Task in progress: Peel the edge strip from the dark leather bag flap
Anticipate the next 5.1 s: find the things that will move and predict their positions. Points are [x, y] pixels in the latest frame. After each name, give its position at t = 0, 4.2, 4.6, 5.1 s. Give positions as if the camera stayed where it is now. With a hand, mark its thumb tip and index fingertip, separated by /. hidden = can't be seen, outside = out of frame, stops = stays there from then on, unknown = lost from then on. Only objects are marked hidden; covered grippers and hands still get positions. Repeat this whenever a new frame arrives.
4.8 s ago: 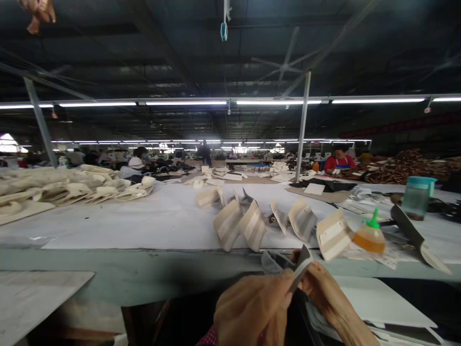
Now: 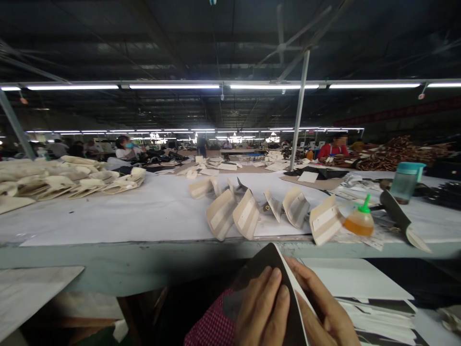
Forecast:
dark leather bag flap with wrapped handle: [270, 296] [298, 345] outside [265, 305]
left hand: [276, 311]/[284, 289] [274, 308]/[285, 321] [289, 315]/[303, 333] [243, 263]/[252, 268]

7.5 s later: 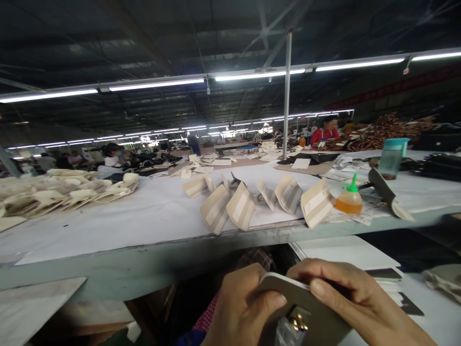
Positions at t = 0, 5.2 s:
dark leather bag flap with wrapped handle: [299, 319] [271, 320]
left hand: [280, 294]/[265, 310] [262, 289]/[267, 302]

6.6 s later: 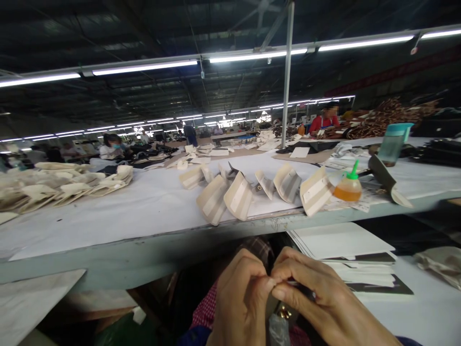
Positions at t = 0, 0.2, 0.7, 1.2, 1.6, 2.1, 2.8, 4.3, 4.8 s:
dark leather bag flap with wrapped handle: [281, 319] [268, 309] [255, 305] [256, 304] [257, 307] [242, 302] [233, 297] [247, 309] [264, 307]
left hand: [261, 273]/[265, 292] [244, 256]/[246, 275] [234, 247]/[234, 263] [241, 260]/[244, 261] [238, 264]/[240, 271] [222, 256]/[222, 268] [206, 246]/[205, 267] [236, 272]/[233, 271] [250, 280]/[256, 273]
right hand: [273, 281]/[272, 296] [273, 268]/[273, 270] [263, 270]/[259, 267] [270, 264]/[273, 268] [267, 269]/[268, 275] [265, 265]/[254, 246] [278, 261]/[264, 243] unknown

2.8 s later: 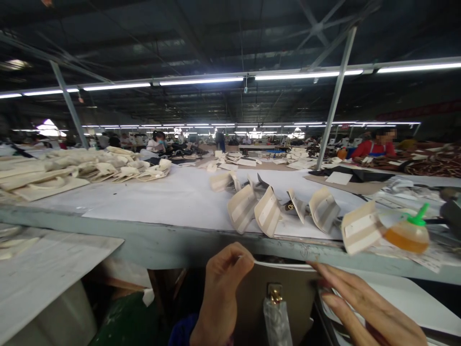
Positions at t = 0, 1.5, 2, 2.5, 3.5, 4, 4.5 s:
dark leather bag flap with wrapped handle: [277, 312] [298, 331] [315, 337] [319, 339] [286, 292] [340, 336] [320, 335]
left hand: [253, 253]/[248, 273] [284, 289]/[282, 286] [296, 302]/[307, 296] [293, 298]/[303, 305] [227, 224]/[231, 224] [244, 242]/[269, 244] [313, 313]/[329, 316]

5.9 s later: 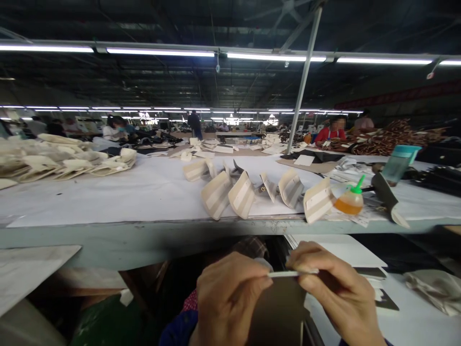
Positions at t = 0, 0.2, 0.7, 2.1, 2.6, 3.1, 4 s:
dark leather bag flap with wrapped handle: [279, 312] [259, 289] [228, 258] [256, 259] [311, 286] [291, 287] [264, 274]
left hand: [263, 270]/[276, 278] [225, 230]/[221, 233] [178, 211]/[178, 208] [192, 230]/[189, 216] unknown
right hand: [302, 275]/[299, 276] [287, 261]/[281, 274] [272, 276]/[261, 269] [321, 274]/[297, 271] [332, 298]/[318, 316] [307, 282]/[285, 281] [281, 249]/[266, 247]

